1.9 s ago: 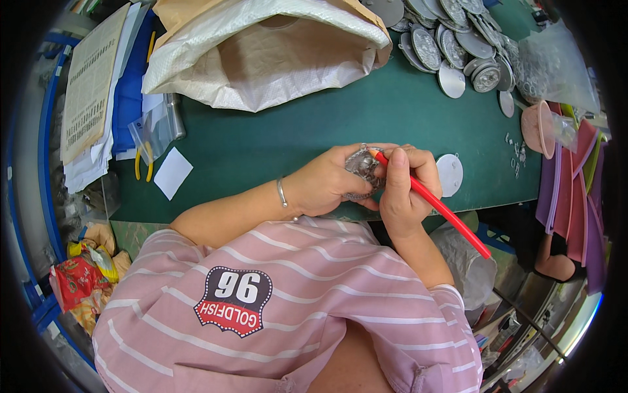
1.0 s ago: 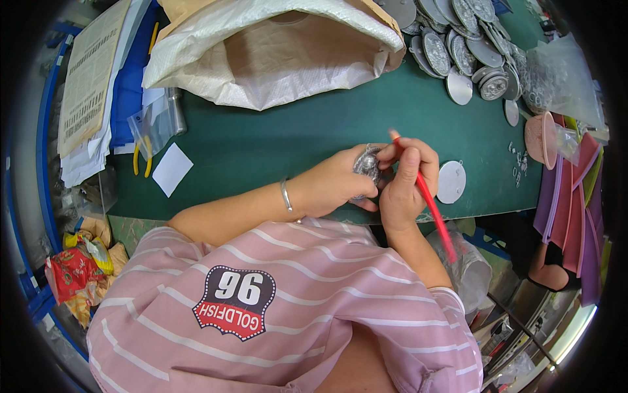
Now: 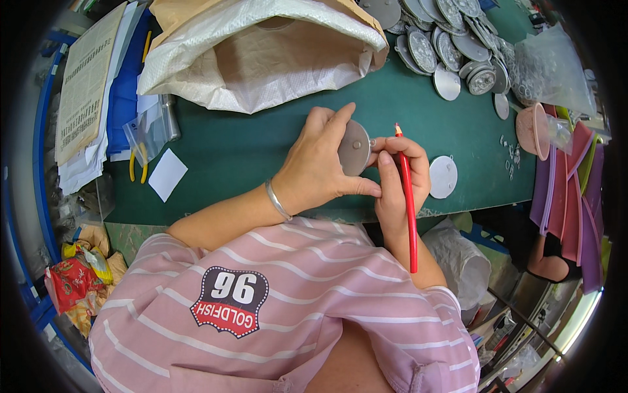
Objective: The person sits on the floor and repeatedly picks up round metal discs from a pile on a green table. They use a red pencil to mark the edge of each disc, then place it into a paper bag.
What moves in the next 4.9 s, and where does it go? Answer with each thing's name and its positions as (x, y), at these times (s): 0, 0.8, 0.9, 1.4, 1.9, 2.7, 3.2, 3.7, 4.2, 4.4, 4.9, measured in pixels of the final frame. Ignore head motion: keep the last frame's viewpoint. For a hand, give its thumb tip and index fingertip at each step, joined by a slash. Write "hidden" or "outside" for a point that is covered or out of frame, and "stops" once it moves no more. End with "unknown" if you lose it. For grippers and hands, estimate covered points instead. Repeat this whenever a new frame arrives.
red pencil: (408, 197) (433, 183) (433, 183) (415, 179) (424, 188) (412, 192) (440, 193) (436, 201) (439, 200) (437, 200) (447, 203)
embossed round metal disc: (353, 148) (368, 140) (369, 138) (358, 142) (364, 136) (364, 138) (358, 142) (364, 145) (367, 151) (367, 152) (362, 140)
left hand: (373, 197)/(350, 104) (354, 150)/(355, 115) (354, 149)/(353, 113) (366, 180)/(354, 111) (371, 173)/(364, 112) (366, 152)/(369, 105) (366, 171)/(362, 113) (371, 181)/(371, 117) (372, 189)/(376, 121) (372, 189)/(377, 122) (371, 175)/(366, 115)
right hand: (383, 153)/(388, 142) (406, 140)/(412, 128) (405, 142)/(411, 130) (382, 139)/(393, 127) (397, 143)/(395, 125) (372, 162)/(398, 127) (419, 152)/(416, 133) (396, 166)/(396, 173) (396, 160)/(396, 163) (392, 158)/(394, 162) (408, 166)/(409, 172)

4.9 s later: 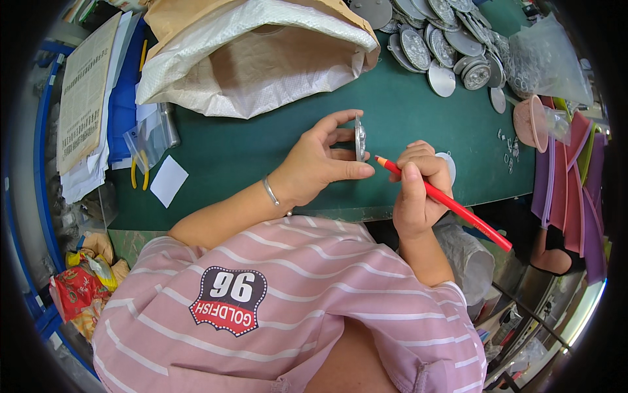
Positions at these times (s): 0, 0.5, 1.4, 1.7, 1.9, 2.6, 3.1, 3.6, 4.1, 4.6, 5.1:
red pencil: (444, 199) (443, 201) (449, 189) (450, 192) (449, 191) (442, 200) (452, 188) (402, 186) (413, 179) (404, 188) (407, 192)
left hand: (369, 174)/(362, 116) (369, 177)/(362, 116) (371, 187)/(367, 121) (373, 189)/(375, 118) (372, 190)/(375, 117) (369, 184)/(364, 117) (369, 180)/(363, 115) (318, 102)/(360, 116) (348, 137)/(357, 115) (352, 151)/(351, 128) (350, 139)/(361, 124)
right hand: (405, 164)/(405, 170) (400, 165)/(401, 169) (404, 153)/(402, 159) (415, 156)/(412, 161) (410, 156)/(407, 161) (391, 163)/(396, 167) (408, 149)/(408, 151) (373, 152)/(392, 146) (386, 142)/(413, 129) (371, 156)/(401, 142) (377, 157)/(403, 151)

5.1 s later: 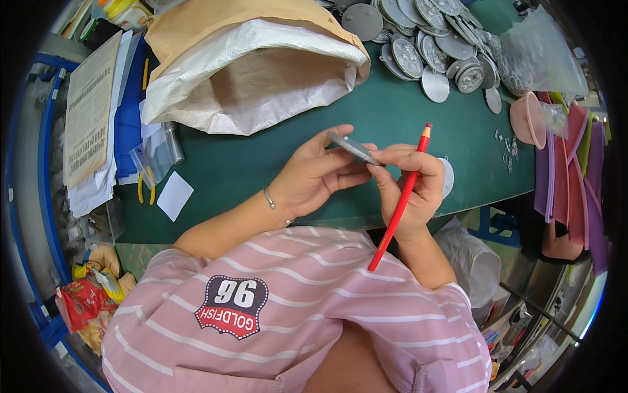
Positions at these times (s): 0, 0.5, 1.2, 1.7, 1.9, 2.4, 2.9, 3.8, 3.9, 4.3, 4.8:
red pencil: (403, 198) (428, 193) (424, 194) (425, 197) (424, 196) (425, 190) (418, 182) (433, 182) (434, 182) (430, 184) (415, 186)
embossed round metal disc: (354, 149) (348, 151) (347, 157) (345, 158) (348, 156) (348, 163) (348, 168) (352, 171) (353, 171) (351, 172) (351, 160)
left hand: (347, 150)/(357, 135) (354, 151)/(356, 131) (355, 162)/(365, 146) (357, 164)/(367, 152) (358, 162)/(366, 150) (355, 154)/(360, 144) (362, 159)/(361, 149) (361, 167)/(362, 155) (360, 167)/(362, 155) (362, 171)/(362, 156) (351, 167)/(364, 156)
right hand: (372, 167)/(397, 160) (403, 158)/(398, 142) (381, 165)/(388, 153) (383, 171)/(386, 161) (381, 171)/(385, 161) (377, 158)/(379, 153) (371, 152)/(372, 148) (387, 154)/(386, 155) (388, 153)/(387, 154) (383, 153)/(382, 154) (387, 144)/(388, 140)

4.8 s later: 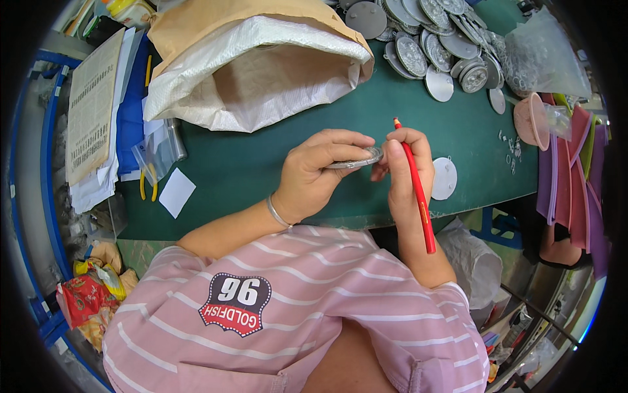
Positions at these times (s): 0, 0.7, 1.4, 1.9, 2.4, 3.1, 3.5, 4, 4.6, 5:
red pencil: (418, 185) (426, 181) (450, 207) (441, 204) (441, 207) (441, 208) (445, 196) (440, 197) (467, 203) (432, 190)
embossed round metal disc: (354, 158) (363, 179) (347, 151) (345, 151) (345, 155) (341, 147) (342, 149) (343, 148) hidden hidden
left hand: (354, 165)/(367, 154) (364, 177)/(369, 145) (347, 145)/(340, 131) (350, 146)/(335, 131) (350, 150)/(335, 136) (343, 139)/(329, 130) (341, 139)/(337, 129) (332, 136)/(355, 134) (226, 16)/(232, 8) (371, 142)/(371, 127)
right hand: (390, 143)/(391, 139) (391, 146)/(399, 134) (413, 172)/(418, 176) (403, 163)/(409, 167) (401, 166)/(407, 172) (406, 167)/(410, 172) (410, 156)/(411, 160) (431, 153)/(424, 141) (459, 177)/(472, 174) (409, 178)/(445, 170)

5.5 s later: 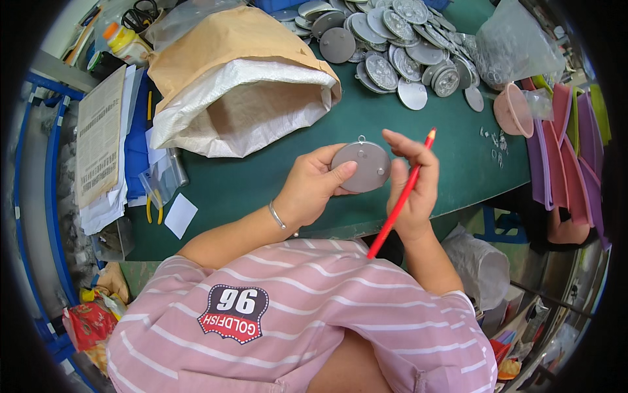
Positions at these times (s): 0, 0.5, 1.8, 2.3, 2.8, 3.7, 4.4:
red pencil: (404, 195) (444, 179) (440, 192) (453, 186) (382, 205) (395, 205) (420, 193)
embossed round metal disc: (360, 166) (348, 181) (347, 185) (345, 181) (327, 171) (352, 163) (360, 166)
left hand: (354, 162)/(361, 148) (347, 171)/(355, 155) (350, 178)/(356, 167) (348, 175)/(351, 158) (323, 146)/(340, 159) (343, 172)/(341, 147) (342, 172)/(341, 163)
right hand: (394, 161)/(403, 140) (404, 148)/(406, 157) (385, 163)/(396, 172) (415, 158)/(418, 164) (336, 197)/(369, 162) (365, 171)/(387, 162) (391, 161)/(396, 151)

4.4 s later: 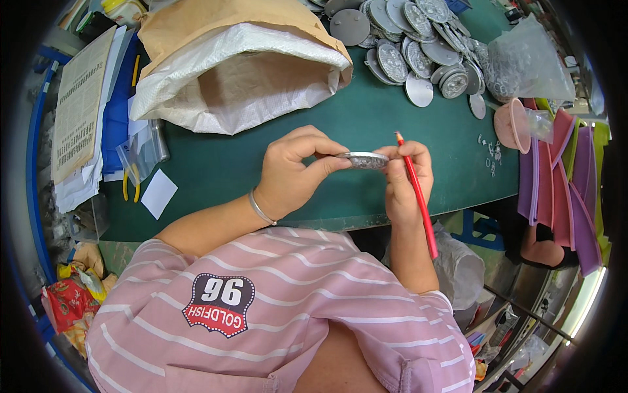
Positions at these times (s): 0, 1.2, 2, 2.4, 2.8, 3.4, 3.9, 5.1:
red pencil: (419, 195) (411, 202) (401, 200) (411, 203) (401, 204) (408, 119) (409, 121) (402, 199)
embossed round metal disc: (364, 159) (361, 136) (353, 147) (363, 149) (352, 161) hidden hidden (230, 53)
embossed round metal disc: (419, 89) (419, 89) (419, 89) (419, 89) (419, 89) (423, 88) (421, 93) (349, 167)
left hand: (341, 162)/(342, 153) (327, 127)/(350, 127) (329, 139)/(345, 120) (337, 159)/(343, 138) (337, 167)/(338, 152) (283, 87)/(283, 70) (332, 146)/(333, 130) (341, 174)/(342, 165)
right hand: (393, 157)/(399, 148) (384, 159)/(414, 153) (380, 160)/(401, 151) (381, 162)/(411, 158) (372, 162)/(393, 161) (415, 102)/(428, 98) (411, 103)/(427, 101) (404, 148)/(411, 156)

